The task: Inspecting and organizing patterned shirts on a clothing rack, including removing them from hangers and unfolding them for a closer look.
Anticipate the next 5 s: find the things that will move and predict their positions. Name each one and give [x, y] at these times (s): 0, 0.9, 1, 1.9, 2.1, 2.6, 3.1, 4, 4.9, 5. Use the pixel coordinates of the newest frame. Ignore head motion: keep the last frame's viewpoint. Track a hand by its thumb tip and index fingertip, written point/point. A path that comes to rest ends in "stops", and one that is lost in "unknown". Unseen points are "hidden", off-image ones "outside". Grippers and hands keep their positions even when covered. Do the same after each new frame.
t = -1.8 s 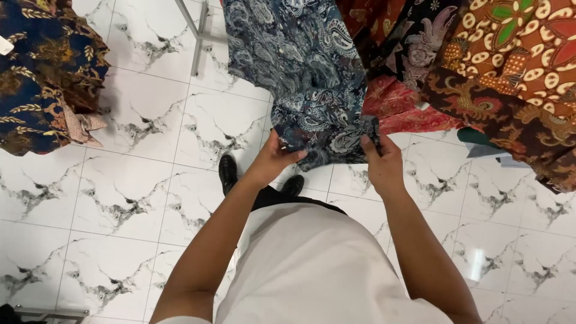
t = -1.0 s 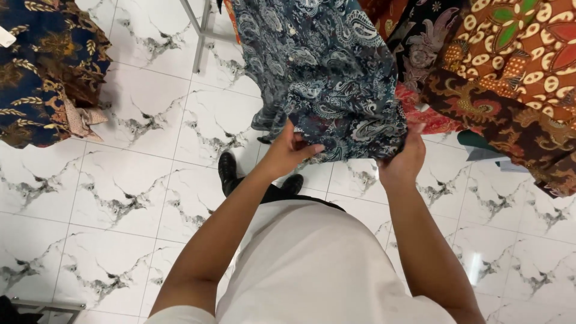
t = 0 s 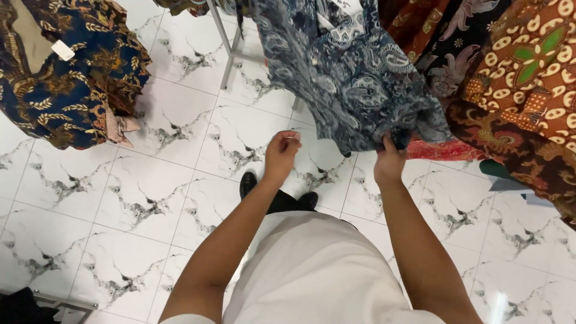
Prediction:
blue paisley shirt: [347, 81] [350, 133] [341, 125] [305, 99] [306, 97] [307, 98] [306, 97] [302, 113] [310, 128] [309, 132]
white plastic hanger: hidden [348, 33] [350, 29] [343, 24] [346, 23] [348, 25] [347, 27] [346, 21] hidden hidden
left hand: [298, 141]/[297, 137] [274, 102]/[274, 107] [244, 95]/[242, 106] [181, 96]/[180, 99] [189, 103]/[187, 105] [186, 98]/[191, 111] [191, 102]/[185, 118] [181, 120]/[171, 141] [176, 156]/[169, 180] [184, 161]/[172, 186]
right hand: [387, 132]/[398, 126] [442, 222]/[432, 192] [431, 211]/[423, 186] [403, 166]/[401, 173] [394, 167]/[393, 174] [378, 174]/[377, 177] [385, 165]/[377, 169] [386, 201]/[377, 203] [401, 219]/[395, 230] [412, 222]/[404, 232]

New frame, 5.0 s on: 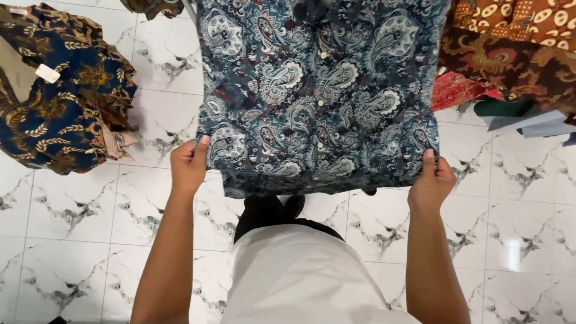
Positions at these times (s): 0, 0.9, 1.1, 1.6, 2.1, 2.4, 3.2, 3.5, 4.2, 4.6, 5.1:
blue paisley shirt: [320, 86] [313, 89] [318, 91] [307, 93] [301, 83] [296, 84] [303, 94] [303, 102] [307, 110] [304, 106] [306, 94]
left hand: [204, 138]/[198, 164] [178, 139]/[177, 163] [201, 148]/[192, 168] [210, 168]/[217, 177] [185, 150]/[192, 162] [195, 167]/[193, 176] [203, 155]/[200, 179] [221, 187]/[204, 199] [210, 186]/[210, 198] [204, 162]/[210, 169] [214, 167]/[215, 182]
right hand: [432, 156]/[426, 166] [440, 162]/[436, 172] [437, 159]/[425, 170] [369, 197]/[367, 197] [400, 174]/[394, 185] [380, 179]/[376, 187] [394, 179]/[391, 190] [385, 191]/[384, 206] [346, 233]/[354, 229] [395, 189]/[390, 194] [374, 195]/[376, 206]

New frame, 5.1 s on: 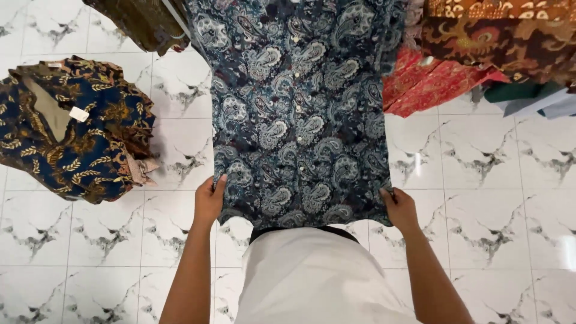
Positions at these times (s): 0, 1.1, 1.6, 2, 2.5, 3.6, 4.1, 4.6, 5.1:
blue paisley shirt: [299, 99] [283, 32] outside outside outside outside outside outside outside
left hand: [221, 178]/[223, 192] [226, 120]/[228, 117] [221, 94]/[225, 91] [226, 99]/[230, 103] [236, 86]/[238, 90] outside outside outside outside
right hand: [383, 191]/[386, 203] [346, 46]/[352, 38] outside outside outside outside outside outside unknown

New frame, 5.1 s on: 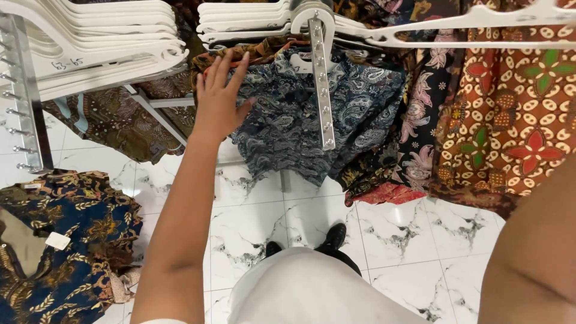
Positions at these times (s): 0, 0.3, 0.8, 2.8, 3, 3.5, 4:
white plastic hanger: [423, 88] [466, 128] [320, 165] stops
orange floral batik shirt: [513, 103] [513, 103] [513, 103] [483, 101] [482, 101] outside outside
left hand: [253, 98]/[248, 57] [235, 113]/[225, 82] [251, 175]/[258, 168] outside outside outside outside

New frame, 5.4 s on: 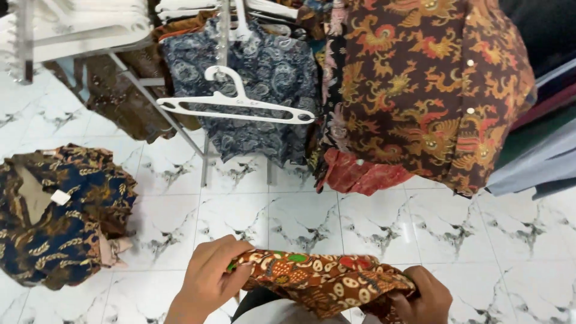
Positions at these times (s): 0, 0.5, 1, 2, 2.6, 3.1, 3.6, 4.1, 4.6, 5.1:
orange floral batik shirt: [320, 277] [249, 273] [223, 248] [248, 232] [243, 246] [232, 204] [224, 173] [220, 221] [224, 221] [252, 218]
left hand: [248, 260]/[253, 249] [163, 252]/[178, 244] [152, 249]/[160, 232] [188, 237]/[193, 221] [182, 249]/[189, 242] [188, 274]/[186, 268] [150, 179]/[160, 167] [157, 191]/[167, 183] [167, 207]/[178, 197] [193, 209]/[211, 186]
right hand: [393, 285]/[402, 283] [326, 296]/[321, 295] [265, 248]/[289, 252] [303, 233]/[305, 230] [291, 257]/[297, 248] [298, 259]/[298, 261] [294, 176]/[283, 155] [294, 194]/[283, 176] [288, 207]/[287, 206] [297, 192]/[290, 192]

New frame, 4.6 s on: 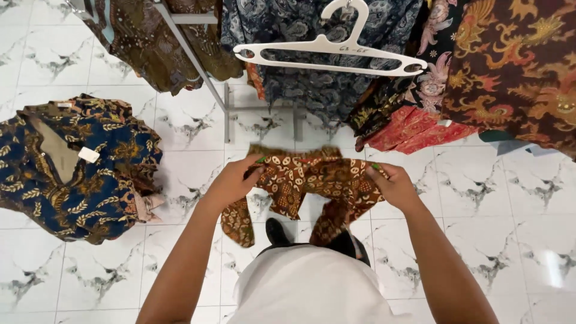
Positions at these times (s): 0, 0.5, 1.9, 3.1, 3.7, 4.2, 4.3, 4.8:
white plastic hanger: [331, 53] [331, 53] [331, 53] [359, 106] [367, 158] [344, 182] [346, 180] [362, 167]
orange floral batik shirt: [311, 184] [350, 183] [301, 173] [294, 169] [300, 167] [316, 193] [319, 193] [318, 181]
left hand: [260, 172]/[265, 160] [289, 174]/[310, 149] [294, 168]/[295, 163] [280, 160]/[289, 159] [294, 149]/[302, 150] [330, 175]/[329, 178] [333, 176]/[332, 178] [276, 175]/[280, 161]
right hand: [371, 170]/[368, 168] [394, 156]/[383, 155] [387, 84]/[388, 86] [372, 110]/[378, 114] [385, 164]/[388, 167] [344, 185]/[345, 188] [346, 184]/[339, 186] [367, 171]/[372, 180]

